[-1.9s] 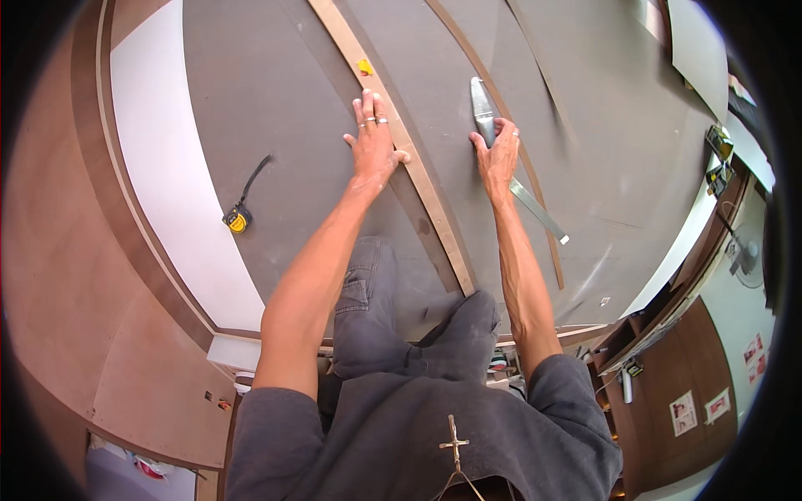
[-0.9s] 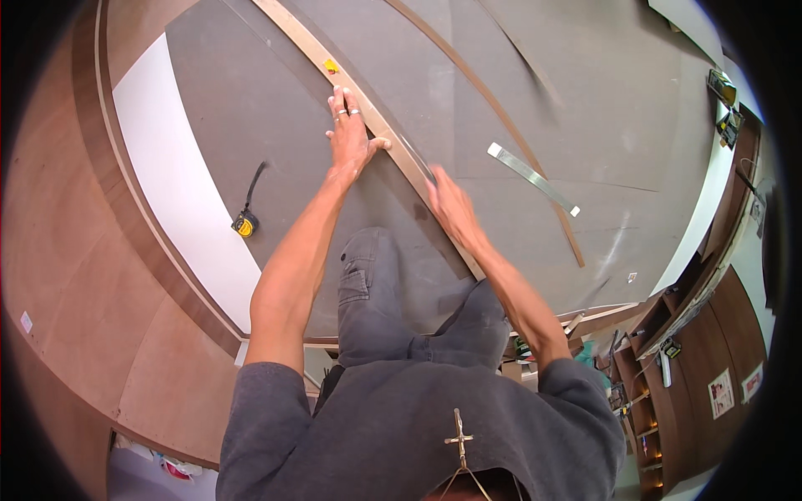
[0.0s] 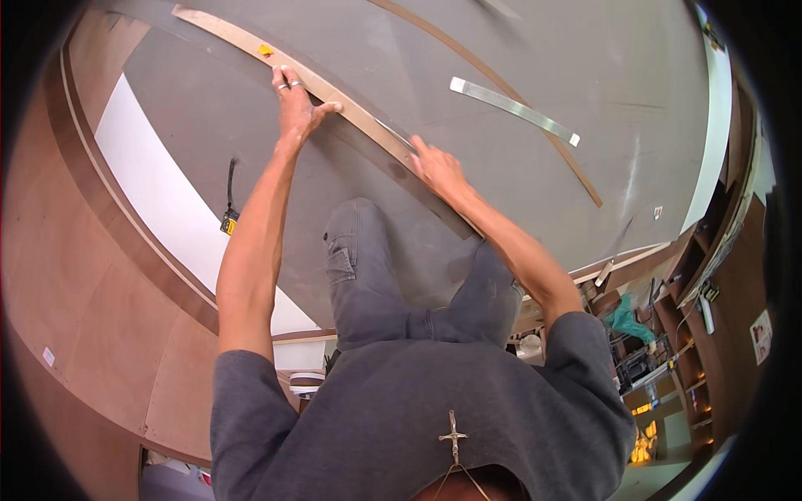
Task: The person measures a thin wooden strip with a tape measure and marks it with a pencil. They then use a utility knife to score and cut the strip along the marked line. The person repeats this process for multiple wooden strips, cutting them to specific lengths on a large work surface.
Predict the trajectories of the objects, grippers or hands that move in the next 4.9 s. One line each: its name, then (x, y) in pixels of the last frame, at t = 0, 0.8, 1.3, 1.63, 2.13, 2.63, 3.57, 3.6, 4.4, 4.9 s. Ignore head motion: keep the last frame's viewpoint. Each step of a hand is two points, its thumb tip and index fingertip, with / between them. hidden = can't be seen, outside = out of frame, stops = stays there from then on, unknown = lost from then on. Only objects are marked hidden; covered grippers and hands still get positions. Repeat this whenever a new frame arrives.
gray utility knife: (406, 142) (453, 183) (451, 180) (463, 190) (477, 208) (479, 204) (505, 238) (500, 233) (501, 236) (442, 176)
left hand: (341, 105)/(284, 67) (416, 158)/(378, 123) (433, 178)/(380, 124) (428, 174)/(370, 122) (418, 171)/(363, 123) (416, 173)/(360, 126) (420, 173)/(363, 125) (420, 173)/(362, 125) (418, 169)/(362, 121) (422, 176)/(365, 127)
right hand: (413, 157)/(416, 146) (444, 188)/(456, 181) (445, 186)/(456, 177) (456, 193)/(464, 186) (474, 214)/(477, 207) (477, 210)/(481, 202) (501, 240)/(505, 232) (499, 237)/(503, 229) (499, 240)/(504, 233) (439, 181)/(442, 173)

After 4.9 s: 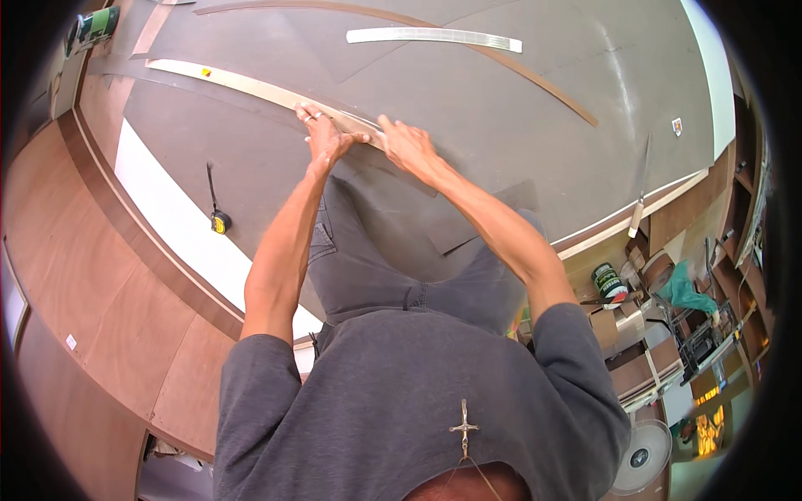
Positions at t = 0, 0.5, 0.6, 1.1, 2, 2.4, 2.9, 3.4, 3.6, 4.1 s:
gray utility knife: (375, 128) (473, 183) (487, 191) (357, 114) (413, 136) (373, 122) (513, 134) (525, 142) stops
left hand: (370, 139)/(303, 107) (369, 136)/(304, 104) (368, 137)/(304, 104) (371, 130)/(306, 103) (371, 136)/(305, 103) (372, 136)/(310, 105) (382, 133)/(318, 97) (387, 132)/(324, 99) (389, 133)/(326, 98) (383, 128)/(322, 97)
right hand: (381, 137)/(387, 130) (475, 188)/(476, 177) (490, 198)/(495, 188) (363, 122)/(372, 116) (418, 145)/(424, 136) (380, 131)/(385, 122) (510, 145)/(522, 132) (401, 143)/(406, 113) (405, 142)/(412, 113) (401, 143)/(419, 115)

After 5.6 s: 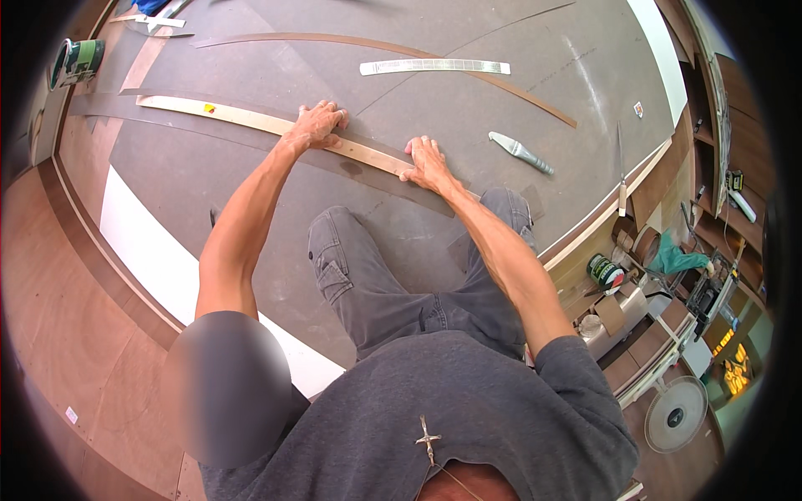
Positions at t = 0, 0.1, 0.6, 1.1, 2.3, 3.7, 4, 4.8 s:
gray utility knife: (520, 152) (520, 152) (519, 150) (382, 142) (419, 163) (418, 157) (437, 173) (484, 197)
left hand: (335, 145)/(340, 126) (335, 144)/(341, 124) (337, 138)/(291, 101) (337, 147)/(278, 119) (337, 150)/(274, 128) (344, 140)/(279, 119) (332, 145)/(270, 125) (328, 150)/(265, 129)
right hand: (403, 179)/(408, 151) (403, 178)/(409, 150) (528, 165)/(533, 147) (387, 155)/(388, 143) (421, 170)/(420, 159) (425, 165)/(426, 155) (443, 181)/(446, 172) (492, 204)/(491, 198)

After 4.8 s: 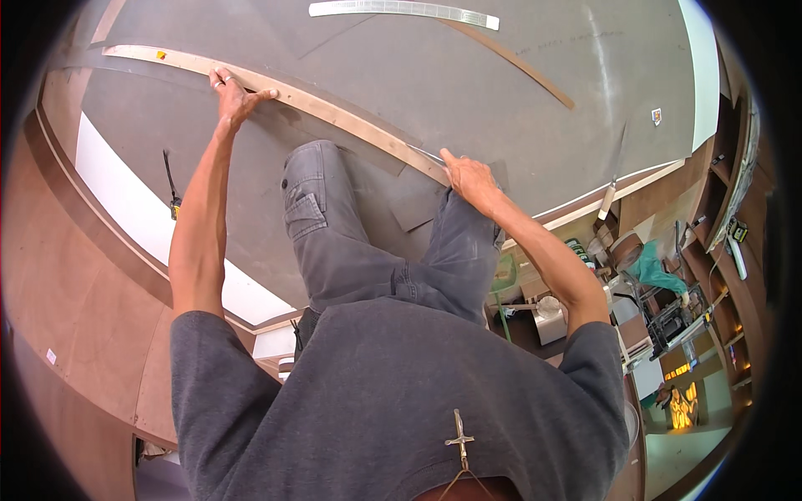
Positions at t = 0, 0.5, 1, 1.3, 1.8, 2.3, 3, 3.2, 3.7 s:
gray utility knife: (439, 160) (368, 119) (438, 158) (447, 150) (405, 137) (496, 123) stops
left hand: (278, 92)/(218, 69) (281, 90)/(222, 67) (281, 90)/(223, 68) (282, 88)/(223, 68) (281, 91)/(220, 69) (283, 90)/(223, 69) (292, 86)/(231, 60) (280, 87)/(281, 39) (280, 87)/(292, 70)
right hand: (447, 169)/(449, 163) (378, 128)/(382, 119) (448, 167)/(449, 158) (452, 160)/(458, 150) (416, 147)/(416, 134) (419, 125)/(431, 100) (379, 132)/(391, 104) (372, 134)/(385, 106) (366, 139)/(375, 118)

